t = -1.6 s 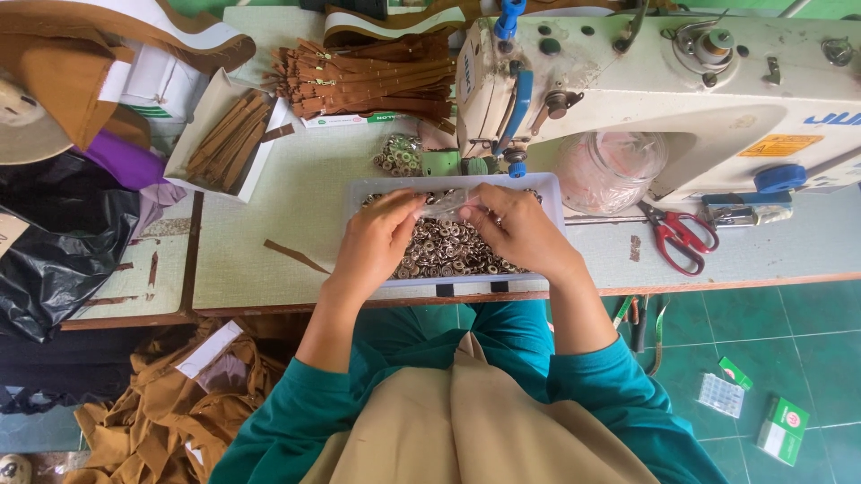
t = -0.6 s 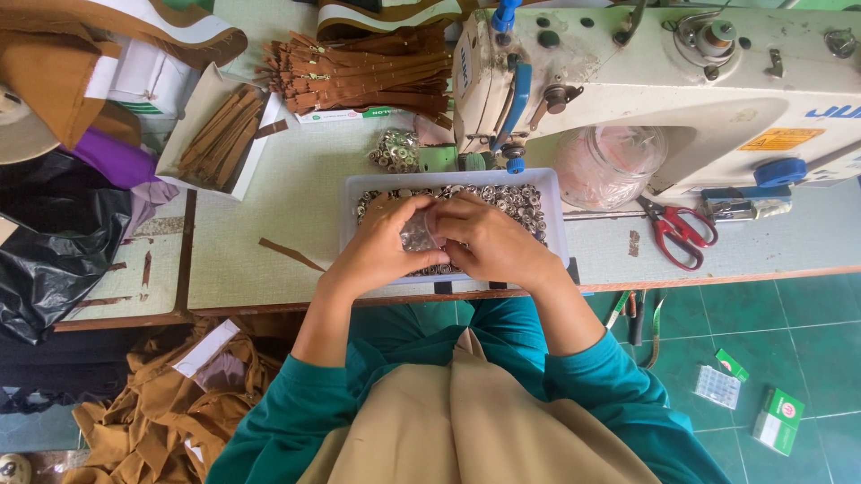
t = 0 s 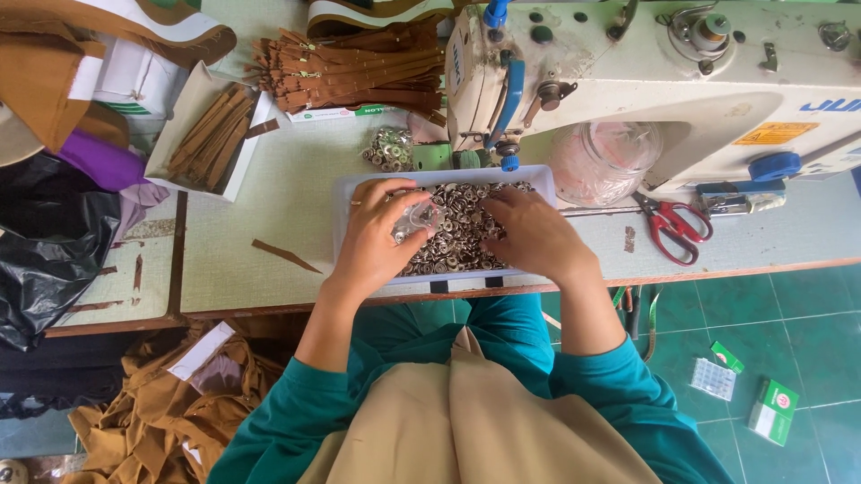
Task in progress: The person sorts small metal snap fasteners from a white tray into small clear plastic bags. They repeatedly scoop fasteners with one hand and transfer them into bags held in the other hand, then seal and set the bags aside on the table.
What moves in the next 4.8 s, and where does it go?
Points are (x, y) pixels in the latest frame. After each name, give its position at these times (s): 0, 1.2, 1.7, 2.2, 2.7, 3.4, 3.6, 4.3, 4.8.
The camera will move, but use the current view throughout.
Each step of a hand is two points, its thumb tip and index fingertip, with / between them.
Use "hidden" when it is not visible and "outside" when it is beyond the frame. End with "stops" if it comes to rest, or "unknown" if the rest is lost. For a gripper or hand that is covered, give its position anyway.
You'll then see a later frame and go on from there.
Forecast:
left hand: (424, 231)/(426, 195) (436, 227)/(425, 180) (435, 229)/(424, 186) (436, 225)/(418, 181) (439, 223)/(426, 178) (439, 226)/(426, 183) (440, 230)/(427, 187) (436, 223)/(416, 178) (435, 220)/(412, 176)
right hand: (486, 239)/(479, 207) (464, 203)/(452, 205) (433, 207)/(417, 215) (448, 250)/(436, 228) (461, 239)/(451, 236) (444, 204)/(423, 195) (441, 207)/(422, 201) (472, 220)/(462, 201) (460, 224)/(455, 227)

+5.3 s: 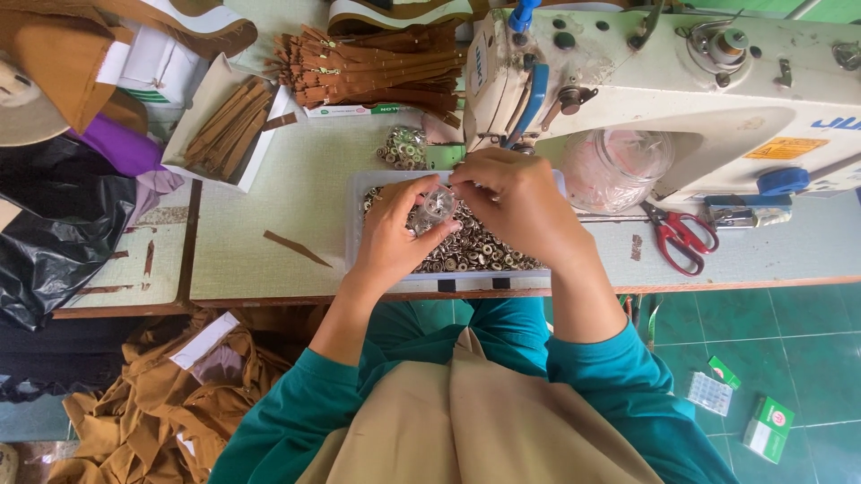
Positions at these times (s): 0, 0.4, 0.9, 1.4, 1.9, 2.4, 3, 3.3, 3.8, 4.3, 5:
small clear zip bag: (432, 211) (427, 215) (423, 196) (429, 199) (430, 211) (429, 202) (431, 201) (432, 206) (429, 213) (431, 214) (432, 202)
left hand: (454, 225)/(436, 179) (450, 226)/(433, 183) (444, 206)/(422, 166) (448, 214)/(427, 170) (450, 225)/(435, 179) (448, 216)/(428, 171) (449, 215)/(430, 168) (450, 219)/(437, 170) (451, 222)/(440, 173) stops
right hand: (461, 181)/(447, 183) (439, 198)/(427, 197) (473, 220)/(468, 211) (475, 231)/(466, 227) (445, 191)/(429, 186) (471, 191)/(461, 192) (472, 235)/(463, 235) (486, 203)/(473, 200) (449, 194)/(436, 205) (439, 192)/(418, 199) (446, 189)/(448, 191)

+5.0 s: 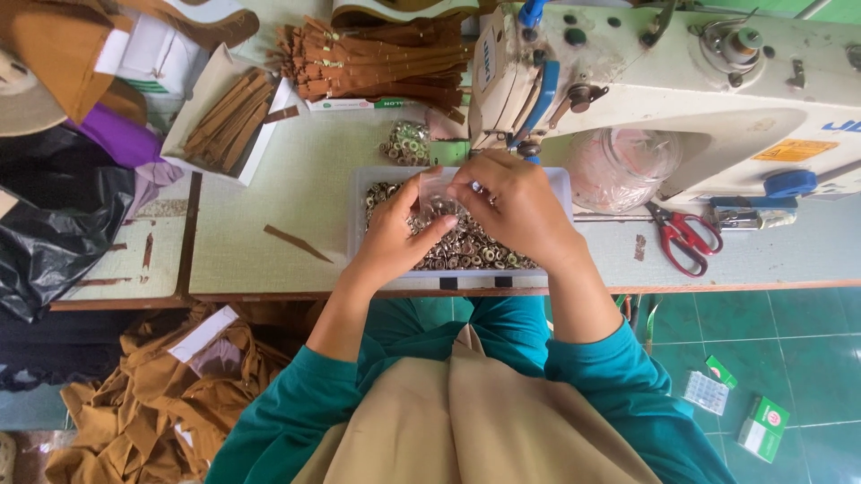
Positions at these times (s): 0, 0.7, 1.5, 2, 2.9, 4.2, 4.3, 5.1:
small clear zip bag: (437, 198) (450, 200) (447, 206) (444, 209) (449, 214) (401, 137) (373, 99) (363, 108)
left hand: (452, 223)/(439, 169) (466, 234)/(447, 167) (435, 207)/(451, 188) (433, 200)/(432, 194) (440, 205)/(433, 206) (380, 121)/(387, 129) (355, 87)/(353, 90) (360, 90)/(339, 68)
right hand: (453, 185)/(454, 187) (465, 193)/(462, 193) (472, 212)/(469, 192) (455, 204)/(458, 199) (461, 200)/(463, 200) (472, 208)/(473, 201) (474, 213)/(474, 205) (491, 218)/(487, 211)

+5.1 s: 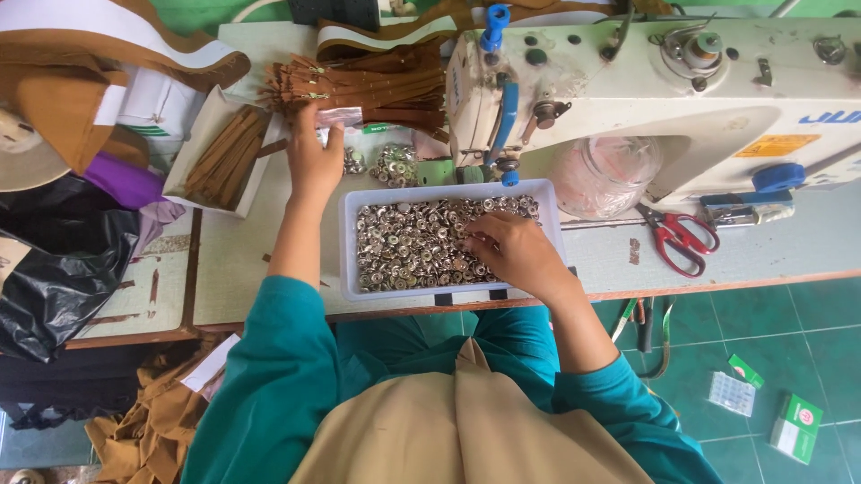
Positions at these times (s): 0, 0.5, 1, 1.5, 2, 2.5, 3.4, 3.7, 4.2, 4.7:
small clear zip bag: hidden hidden hidden hidden (437, 258) (427, 245) (428, 233) (440, 221) (425, 218) (400, 220)
left hand: (339, 126)/(318, 108) (413, 258)/(416, 249) (411, 251)/(416, 245) (419, 242)/(418, 224) (425, 250)/(429, 229) (422, 238)/(430, 235) (430, 242)/(430, 227) (418, 229)/(426, 217) (423, 231)/(426, 237) (429, 239)/(419, 247)
right hand: (472, 239)/(468, 232) (591, 160)/(588, 157) (588, 155)/(585, 160) (636, 153)/(626, 148) (431, 233)/(426, 222) (435, 241)/(428, 212) (436, 217)/(434, 225) (435, 228)/(438, 203) (442, 226)/(446, 206) (433, 236)/(429, 222)

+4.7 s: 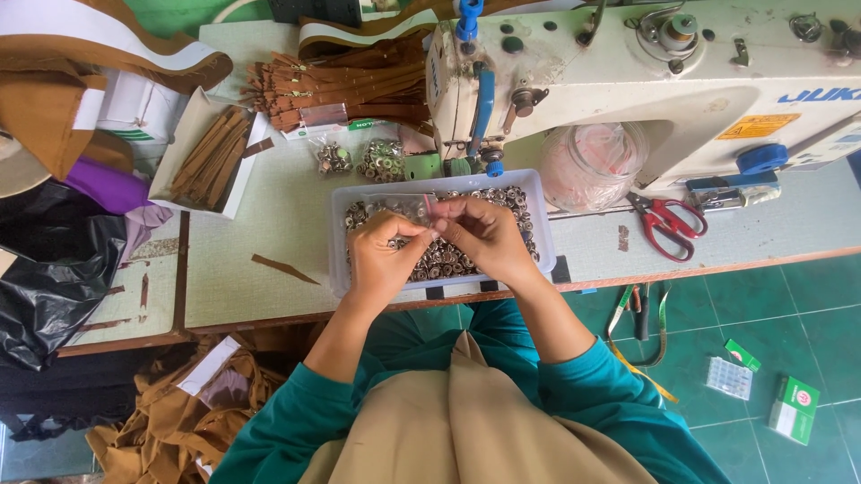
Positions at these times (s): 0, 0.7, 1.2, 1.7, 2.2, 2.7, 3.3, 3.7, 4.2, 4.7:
small clear zip bag: (402, 208) (405, 204) (425, 214) (428, 227) (432, 225) (431, 228) (429, 234) (426, 229) (424, 227) (437, 213)
left hand: (432, 227)/(421, 236) (421, 225)/(421, 207) (420, 229)/(429, 202) (440, 238)/(438, 193) (446, 237)/(435, 193) (439, 239)/(433, 207) (422, 232)/(428, 209) (420, 235)/(431, 195) (432, 228)/(433, 195) (433, 231)/(429, 186)
right hand: (435, 224)/(431, 210) (432, 223)/(431, 220) (438, 232)/(427, 238) (434, 222)/(420, 216) (442, 204)/(421, 222) (421, 224)/(428, 223) (414, 251)/(415, 238) (397, 249)/(415, 224) (413, 258)/(411, 221) (429, 225)/(419, 228)

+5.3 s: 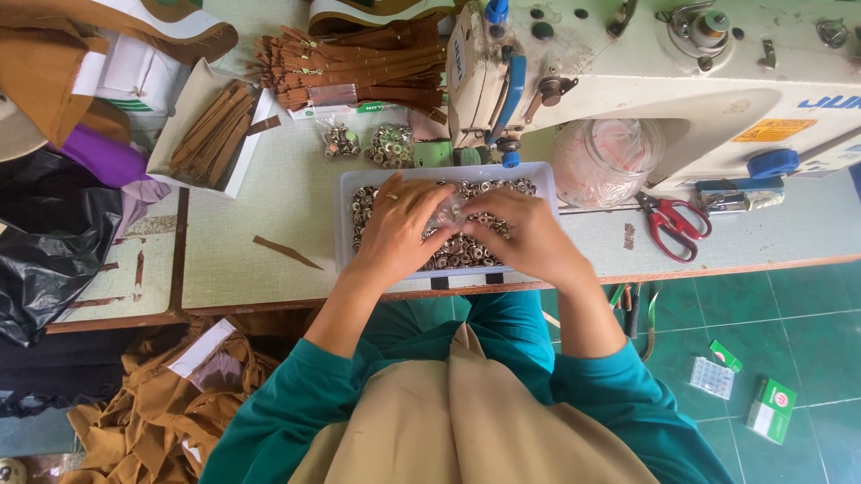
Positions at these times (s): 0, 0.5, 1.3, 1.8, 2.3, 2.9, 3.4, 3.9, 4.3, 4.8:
left hand: (451, 225)/(454, 186) (451, 218)/(439, 177) (451, 228)/(446, 189) (453, 226)/(443, 186) (445, 217)/(431, 174) (449, 227)/(440, 185) (450, 227)/(442, 183) (445, 217)/(431, 174) (443, 220)/(433, 179) (450, 223)/(440, 181)
right hand: (466, 227)/(458, 211) (500, 236)/(490, 231) (497, 203)/(488, 193) (456, 200)/(442, 198) (479, 209)/(465, 197) (488, 208)/(475, 208) (457, 197)/(443, 194) (469, 195)/(459, 191) (462, 235)/(455, 233) (468, 188)/(460, 175)

